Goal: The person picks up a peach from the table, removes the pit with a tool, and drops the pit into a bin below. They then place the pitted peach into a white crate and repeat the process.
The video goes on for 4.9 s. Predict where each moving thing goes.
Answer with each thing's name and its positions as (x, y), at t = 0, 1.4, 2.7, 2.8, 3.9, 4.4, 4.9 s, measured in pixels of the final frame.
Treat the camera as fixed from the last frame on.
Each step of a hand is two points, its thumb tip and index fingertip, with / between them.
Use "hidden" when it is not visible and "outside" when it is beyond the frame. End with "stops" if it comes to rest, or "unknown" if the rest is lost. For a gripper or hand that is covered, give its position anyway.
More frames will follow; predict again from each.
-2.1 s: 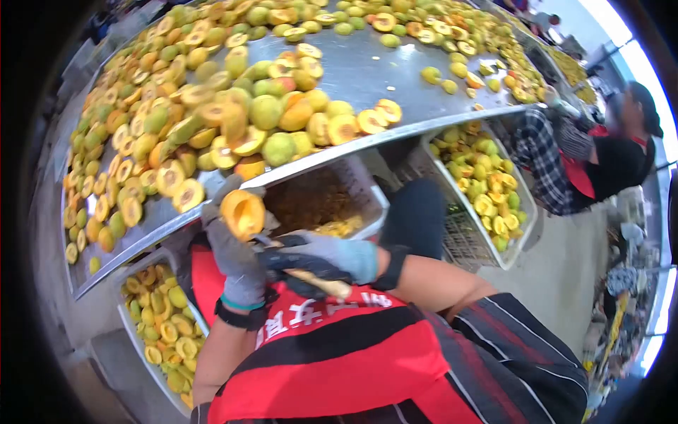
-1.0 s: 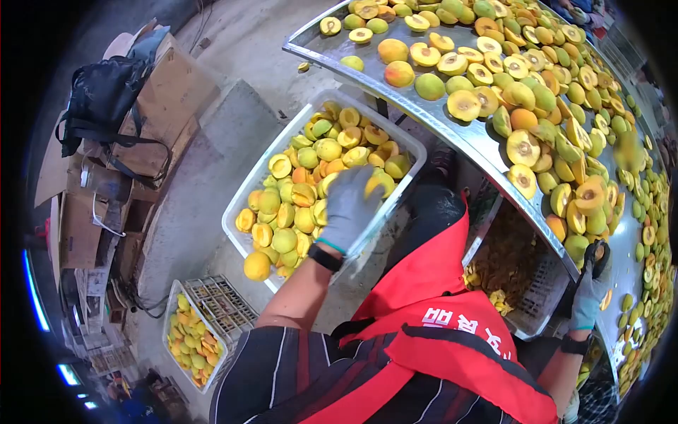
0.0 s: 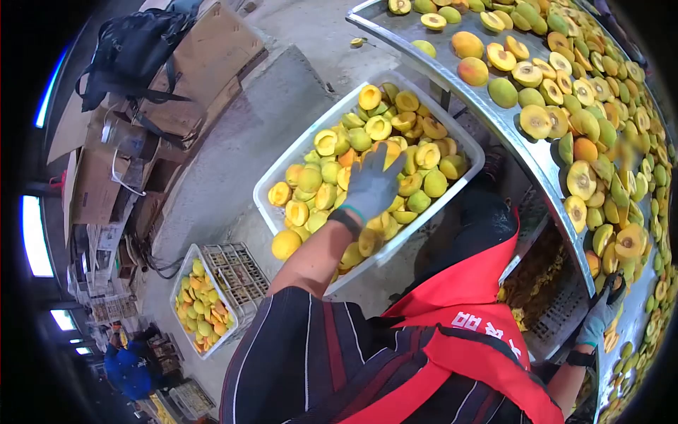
left hand: (395, 187)/(400, 155) (371, 192)/(364, 166) (327, 256)/(321, 235) (321, 260)/(314, 238) (399, 194)/(390, 168) (430, 141)/(417, 111) (417, 127)/(403, 106)

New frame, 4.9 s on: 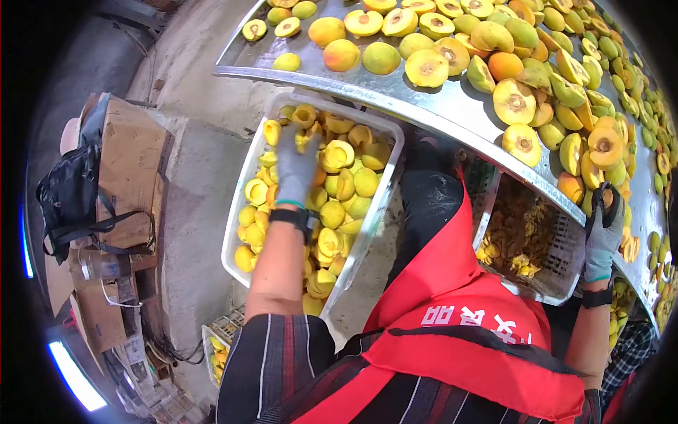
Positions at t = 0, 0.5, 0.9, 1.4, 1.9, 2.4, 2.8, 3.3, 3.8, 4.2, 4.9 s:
wooden-handled pitting tool: (608, 198) (609, 204) (605, 199) (603, 197) (608, 202) (596, 273) (592, 281) (585, 293) (591, 307) (574, 316) (586, 349)
yellow peach half: (521, 144) (521, 144) (521, 144) (517, 104) (540, 151) (587, 237) (592, 262) (589, 266) (596, 280) (588, 288) (589, 263)
left hand: (318, 140)/(297, 127) (308, 136)/(297, 119) (325, 139)/(317, 123) (546, 167)/(534, 141) (553, 170)/(543, 130) (605, 243)/(605, 220) (606, 288)/(609, 234) (600, 303)/(603, 238) (603, 323)/(613, 258) (609, 311)/(606, 268) (608, 255)/(612, 243)
right hand: (600, 201)/(609, 188) (600, 203)/(609, 189) (598, 199)/(608, 187) (597, 201)/(608, 189) (603, 207)/(614, 196) (586, 277)/(582, 261) (585, 287)/(577, 283) (577, 306)/(569, 292) (590, 310)/(571, 304) (566, 325)/(549, 322) (602, 317)/(585, 345)

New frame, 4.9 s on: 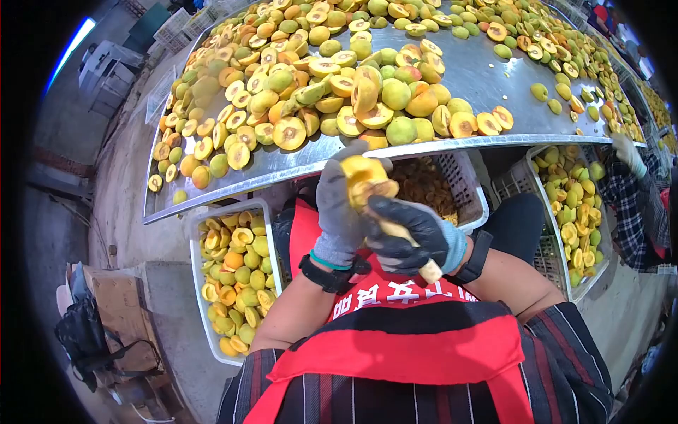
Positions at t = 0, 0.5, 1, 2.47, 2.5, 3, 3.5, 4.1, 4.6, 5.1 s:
wooden-handled pitting tool: (397, 231) (435, 207) (434, 218) (366, 179) (366, 180) (362, 203) (373, 216) (379, 219) (380, 222) (372, 227)
yellow peach half: (363, 177) (245, 222) (207, 239) hidden hidden hidden hidden hidden hidden hidden
yellow peach half: (289, 132) (289, 132) (289, 132) (337, 164) (337, 164) (355, 178) (353, 170) (345, 166) (358, 170) (350, 174)
left hand: (329, 163)/(363, 148) (213, 222)/(236, 206) (208, 235)/(193, 235) (327, 175)/(318, 142) (327, 174)/(318, 142) (332, 168)/(346, 159) (337, 161)/(344, 148) (343, 167)/(343, 139) (354, 173)/(350, 158) (338, 178)/(335, 154)
right hand: (382, 198)/(380, 229) (430, 177)/(424, 199) (429, 188)/(421, 211) (350, 201)/(356, 184) (349, 200)/(355, 184) (353, 222)/(363, 208) (347, 195)/(353, 223) (358, 186)/(352, 209) (363, 196)/(361, 219) (354, 212)/(353, 220)

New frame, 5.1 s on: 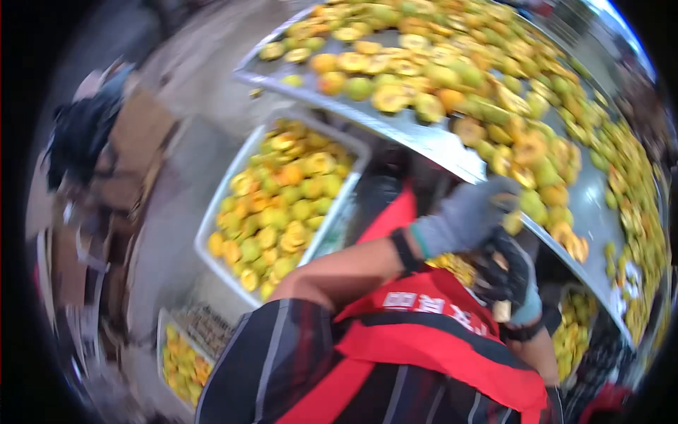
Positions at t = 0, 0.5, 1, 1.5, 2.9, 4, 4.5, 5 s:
wooden-handled pitting tool: (500, 267) (498, 261) (526, 270) (510, 278) (539, 278) (532, 242) (521, 237) (513, 251)
yellow peach half: (510, 215) (513, 219) (527, 226) (524, 227) hidden hidden hidden hidden
yellow peach half: (501, 161) (501, 161) (501, 161) (501, 161) (501, 161) (501, 207) (492, 208) (497, 215)
left hand: (500, 209)/(515, 192) (512, 198)/(515, 189) (530, 215)/(532, 195) (523, 205)/(528, 197) (461, 157)/(459, 130) (508, 203)/(524, 197) (515, 203)/(522, 189) (524, 209)/(525, 201)
right hand: (495, 245)/(489, 251) (494, 241)/(482, 252) (527, 240)/(522, 261) (518, 243)/(498, 259) (540, 259)/(534, 259) (531, 224)/(527, 216) (509, 240)/(509, 235) (498, 252)/(495, 251)

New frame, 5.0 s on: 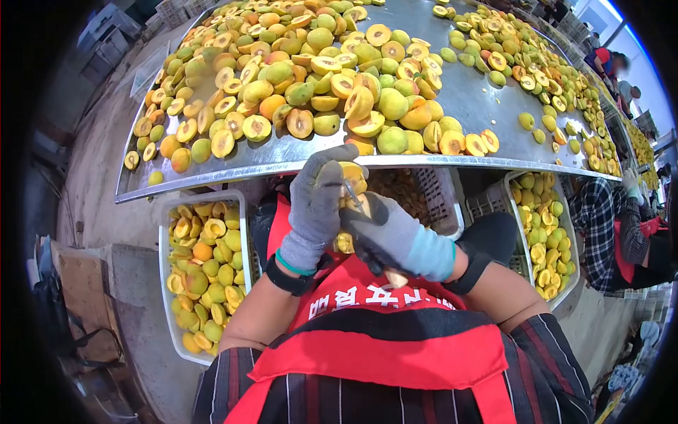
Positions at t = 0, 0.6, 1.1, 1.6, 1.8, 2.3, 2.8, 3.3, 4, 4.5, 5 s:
wooden-handled pitting tool: (364, 210) (363, 218) (390, 227) (421, 213) (418, 211) (403, 216) (390, 217) (397, 225) (407, 230) (431, 231) (425, 190)
yellow peach half: (352, 180) (359, 182) (357, 171) (212, 222) (178, 244) (174, 244) hidden hidden hidden hidden hidden
orange-yellow peach half: (359, 103) (359, 103) (359, 103) (359, 103) (359, 103) (359, 103) (359, 103) (359, 103) (359, 103) (359, 101) (381, 183)
left hand: (335, 170)/(349, 155) (364, 172)/(369, 172) (321, 148)/(358, 143) (206, 216)/(204, 209) (183, 240)/(168, 237) (180, 242)/(162, 238) (212, 259)/(198, 249) (181, 245)/(171, 241) (161, 184)/(153, 174) (368, 106)/(351, 84) (364, 165)/(377, 128)
right hand: (344, 223)/(348, 221) (341, 221)/(347, 230) (377, 196)/(371, 218) (423, 187)/(407, 195) (420, 190)/(405, 195) (405, 188)/(392, 202) (387, 192)/(377, 207) (394, 202)/(385, 216) (398, 203)/(390, 218) (426, 202)/(414, 216) (414, 182)/(400, 173)

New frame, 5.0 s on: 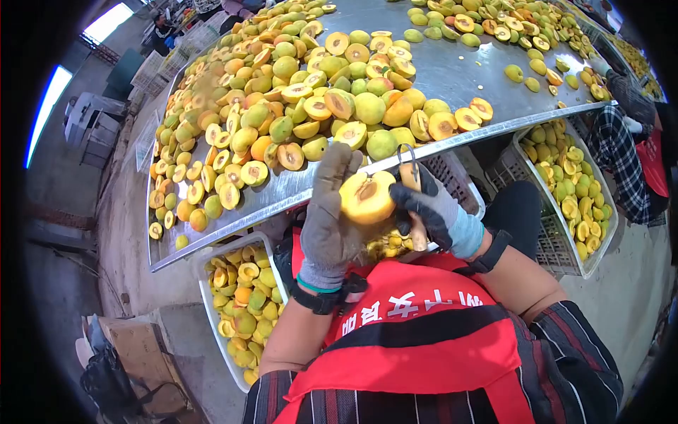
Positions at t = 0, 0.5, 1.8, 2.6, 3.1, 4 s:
wooden-handled pitting tool: (412, 191) (410, 195) (374, 245) (375, 245) (398, 204) (403, 250)
left hand: (331, 193)/(340, 149) (340, 196)/(351, 166) (366, 188)/(379, 169) (320, 181)/(368, 175) (344, 198)/(351, 176) (363, 211)/(356, 174)
right hand: (395, 188)/(385, 180) (384, 205)/(383, 189) (360, 268)/(357, 258) (362, 261)/(377, 265) (376, 211)/(386, 211) (374, 235)/(381, 252)

